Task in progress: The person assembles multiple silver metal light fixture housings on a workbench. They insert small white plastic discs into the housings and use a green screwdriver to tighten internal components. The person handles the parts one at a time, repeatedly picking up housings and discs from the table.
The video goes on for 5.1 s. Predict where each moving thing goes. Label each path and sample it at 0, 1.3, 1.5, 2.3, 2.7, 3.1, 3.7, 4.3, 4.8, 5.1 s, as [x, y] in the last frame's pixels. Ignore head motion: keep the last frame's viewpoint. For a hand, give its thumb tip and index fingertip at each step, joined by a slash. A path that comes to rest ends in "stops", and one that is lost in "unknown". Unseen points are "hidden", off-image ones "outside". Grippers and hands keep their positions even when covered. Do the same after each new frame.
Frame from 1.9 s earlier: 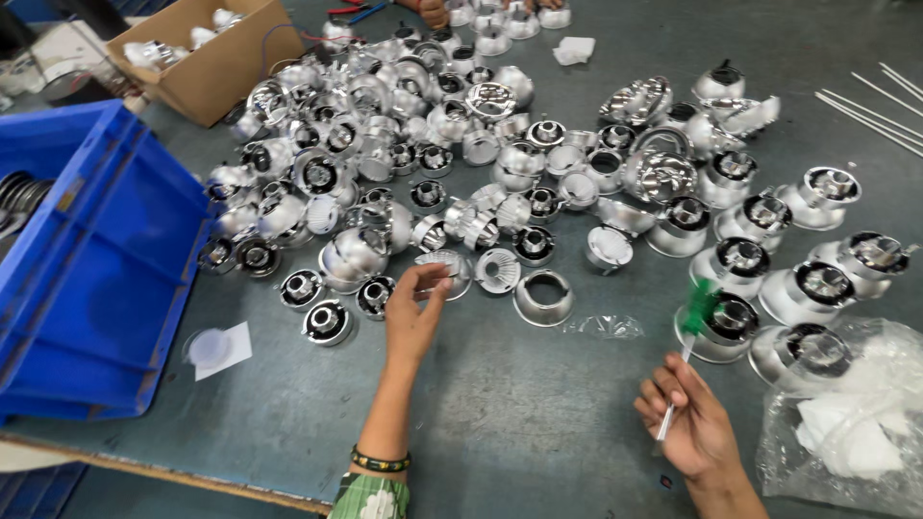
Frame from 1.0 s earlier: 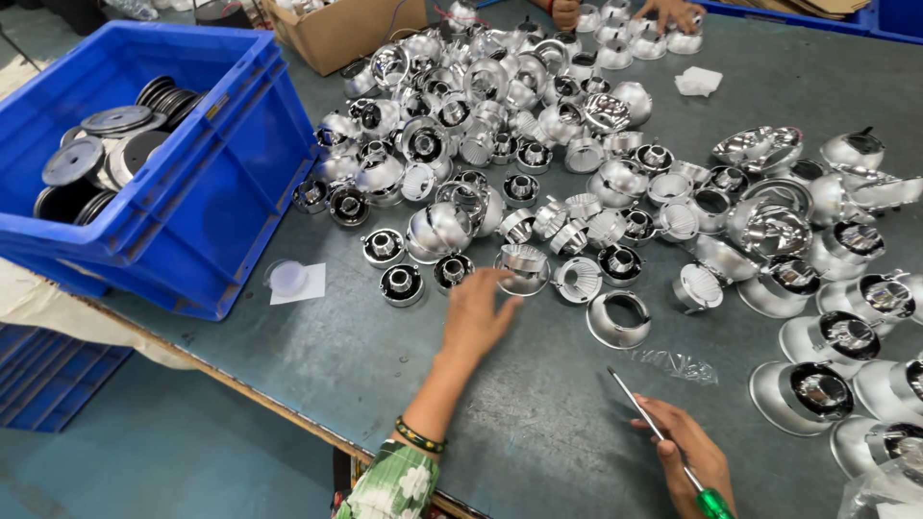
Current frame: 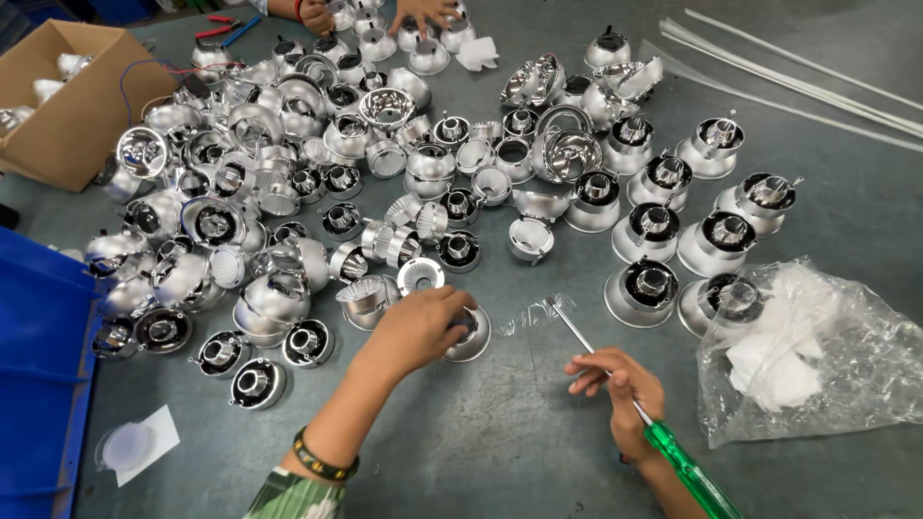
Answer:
green-handled screwdriver: [649, 424] [659, 388] [649, 382] [670, 396] [667, 408] [621, 420] [634, 360] [553, 374] stops
silver reflector housing: [464, 332] [529, 299] [529, 299] [518, 362] [393, 394] stops
silver reflector housing: hidden [468, 335] [470, 337] [326, 410] stops
silver reflector housing: hidden hidden hidden hidden hidden hidden [485, 271] [468, 464] [454, 460] [433, 472]
silver reflector housing: [568, 156] [568, 156] [568, 156] [568, 156] [568, 156] [575, 150] [491, 271] [470, 469] [458, 460] [513, 391]
left hand: [462, 330]/[468, 306] [501, 309]/[490, 263] [490, 353]/[487, 291] [529, 381]/[518, 333] [444, 323]/[431, 265] [577, 163]/[583, 147] [456, 278]/[461, 264] [430, 455]/[451, 442] [429, 481]/[418, 429] [462, 517]/[406, 443]
right hand: [620, 373]/[579, 361] [621, 330]/[589, 333] [615, 326]/[587, 327] [639, 336]/[603, 334] [628, 349]/[591, 350] [572, 375]/[544, 383] [588, 371]/[606, 418] outside/[453, 419] [466, 512]/[454, 414] [499, 442]/[515, 356]

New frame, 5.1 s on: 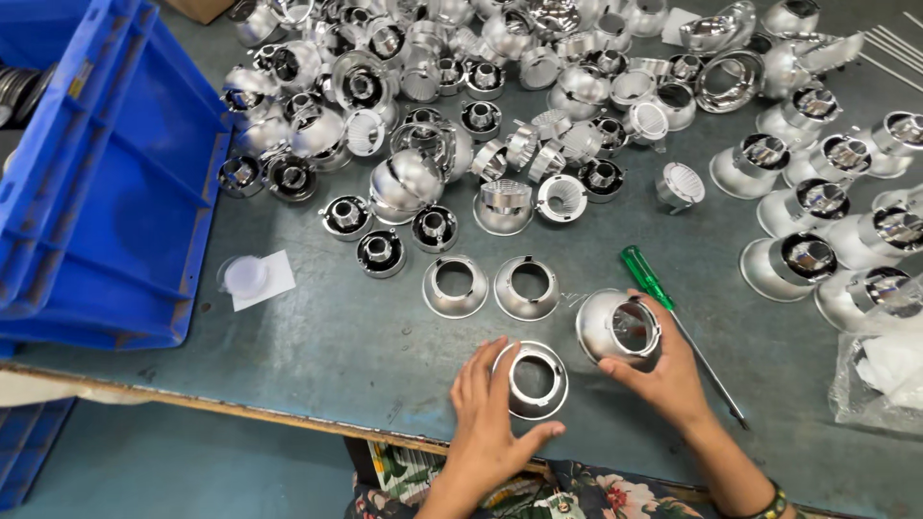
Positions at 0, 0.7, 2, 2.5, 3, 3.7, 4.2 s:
silver reflector housing: [531, 379] [383, 298] [363, 291] stops
silver reflector housing: [620, 329] [611, 276] [577, 305] stops
silver reflector housing: hidden hidden hidden hidden outside [659, 318] [596, 319]
silver reflector housing: [728, 79] [728, 79] [728, 79] [727, 84] outside [599, 355] [540, 366]
silver reflector housing: hidden hidden hidden hidden outside [654, 324] [588, 324]
left hand: [557, 425]/[512, 346] [408, 314]/[359, 271] [531, 417]/[517, 382] unknown
right hand: [596, 371]/[629, 296] [585, 310]/[629, 248] [657, 154]/[673, 119] [728, 81]/[804, 37] outside [671, 326]/[636, 309] [597, 341]/[567, 317]

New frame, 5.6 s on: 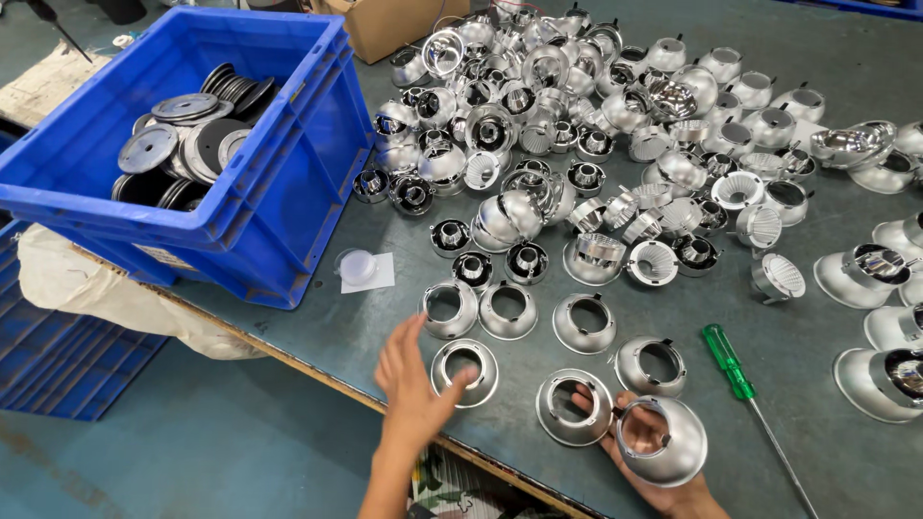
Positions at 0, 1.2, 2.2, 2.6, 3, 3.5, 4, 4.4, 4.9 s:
silver reflector housing: [464, 372] [383, 334] stops
silver reflector housing: [574, 407] [595, 405] [464, 355] stops
silver reflector housing: [660, 440] [677, 427] [633, 443] [572, 425] [583, 439] [535, 390] stops
silver reflector housing: [535, 190] [535, 190] [535, 190] [535, 190] [535, 190] [535, 190] [535, 190] [525, 183] [592, 163]
silver reflector housing: hidden hidden hidden hidden hidden hidden hidden [522, 183] [595, 160]
left hand: [474, 371]/[433, 319] [531, 387]/[495, 326] [617, 496]/[585, 397] [591, 479]/[564, 388] [594, 469]/[570, 393] [542, 423]/[530, 354] [461, 380]/[441, 357] [473, 374]/[453, 349] [474, 384]/[455, 357]
right hand: [637, 407]/[621, 405] [643, 405]/[628, 404] [609, 418]/[589, 413] [594, 422]/[571, 404] [573, 456]/[564, 426] [617, 414]/[609, 396] [542, 211]/[573, 176] [503, 173]/[507, 143] [600, 141]/[578, 117]

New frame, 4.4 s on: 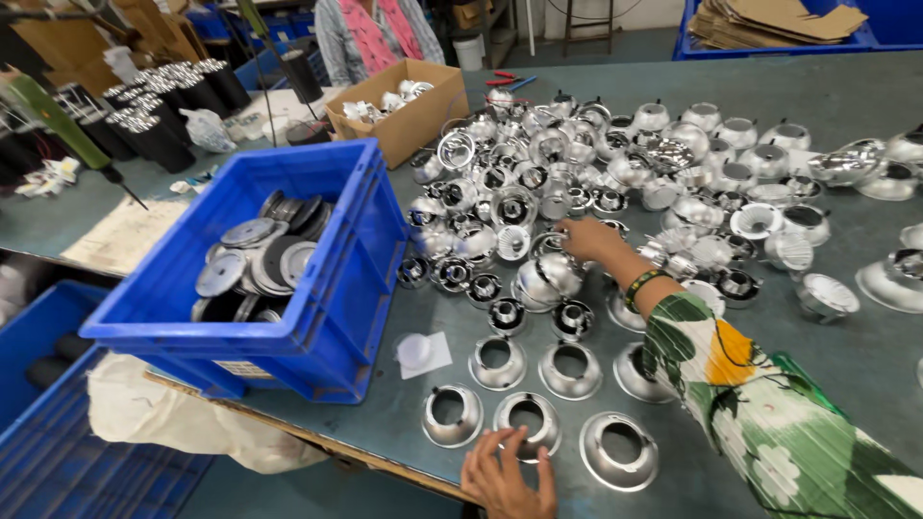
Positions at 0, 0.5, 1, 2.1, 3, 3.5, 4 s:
silver reflector housing: [619, 451] [619, 451] [614, 448] [581, 433] stops
silver reflector housing: [555, 248] [615, 220] [679, 436] [652, 467] [655, 458] [661, 453] [661, 453]
silver reflector housing: [555, 248] [619, 217] [690, 426] [743, 468] [751, 462] [740, 472] [723, 483]
left hand: [545, 443]/[520, 419] [547, 454]/[523, 427] [637, 498]/[619, 450] [667, 512]/[659, 474] outside/[643, 479] [642, 401]/[611, 354] [684, 478]/[676, 447]
right hand: [537, 243]/[534, 216] [620, 201]/[594, 184] [712, 418]/[670, 389] outside/[712, 514] [700, 509]/[680, 442] [701, 476]/[695, 444] [706, 478]/[707, 453]

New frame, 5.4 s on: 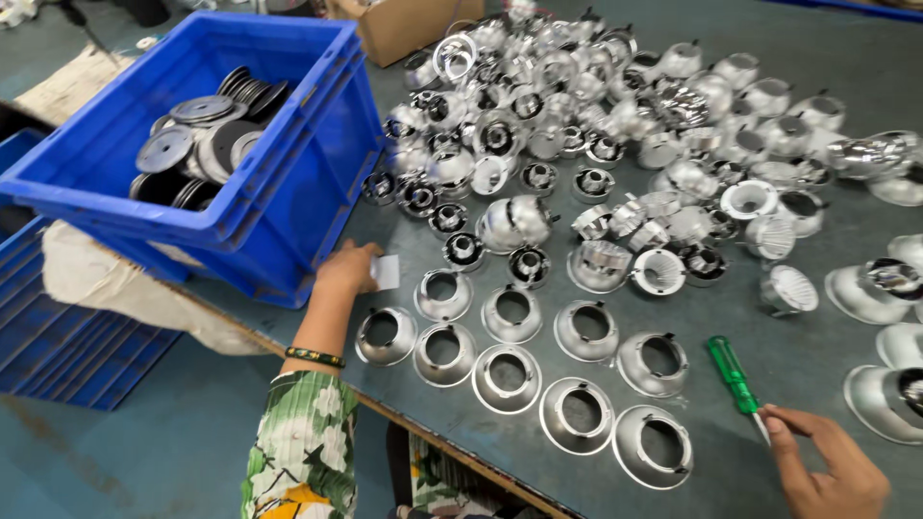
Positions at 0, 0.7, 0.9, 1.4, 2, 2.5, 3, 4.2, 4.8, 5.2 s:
green-handled screwdriver: [757, 420] [752, 407] [780, 416] stops
stack of translucent white discs: [369, 268] [359, 229] [474, 326] [592, 444] [590, 449] [592, 454] [582, 459] [581, 459] [583, 505] [589, 511]
translucent white disc: hidden hidden hidden hidden [612, 433] [612, 444] hidden [625, 454] [682, 428] [657, 448]
left hand: [379, 293]/[385, 243] [374, 243]/[362, 209] [457, 320]/[469, 293] [576, 433]/[596, 408] [578, 439]/[597, 416] [589, 444]/[602, 423] [598, 460]/[597, 433] [594, 453]/[591, 430] [599, 496]/[604, 475] [609, 510]/[603, 449]
right hand: [769, 418]/[773, 414] [748, 409]/[753, 396] [711, 406]/[711, 392] [615, 436]/[616, 421] [631, 432]/[622, 419] [628, 431]/[622, 420] [644, 420]/[638, 416] [653, 474]/[650, 465] [709, 452]/[710, 438] [681, 450]/[671, 437]

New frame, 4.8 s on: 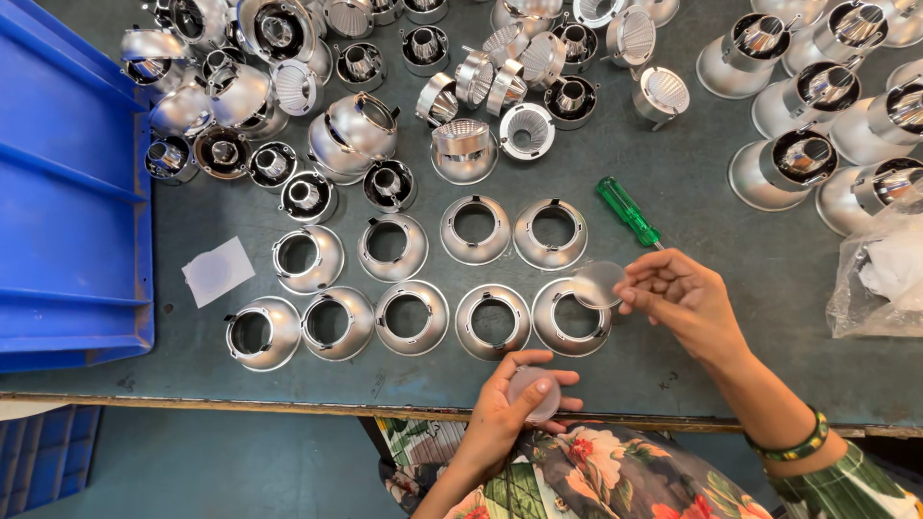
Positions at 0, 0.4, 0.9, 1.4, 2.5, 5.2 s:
stack of translucent white discs: [534, 394] [542, 395] [543, 395] [543, 391] hidden [509, 396]
translucent white disc: [598, 284] [582, 312] stops
left hand: [544, 380]/[546, 355] [557, 388]/[540, 330] [560, 390]/[542, 332] [564, 395]/[565, 354] [558, 389]/[558, 333] [525, 387]/[521, 348]
right hand: [630, 292]/[628, 279] [606, 301]/[595, 292] [602, 304]/[595, 286] [597, 335]/[602, 280] [587, 353]/[587, 292] unknown

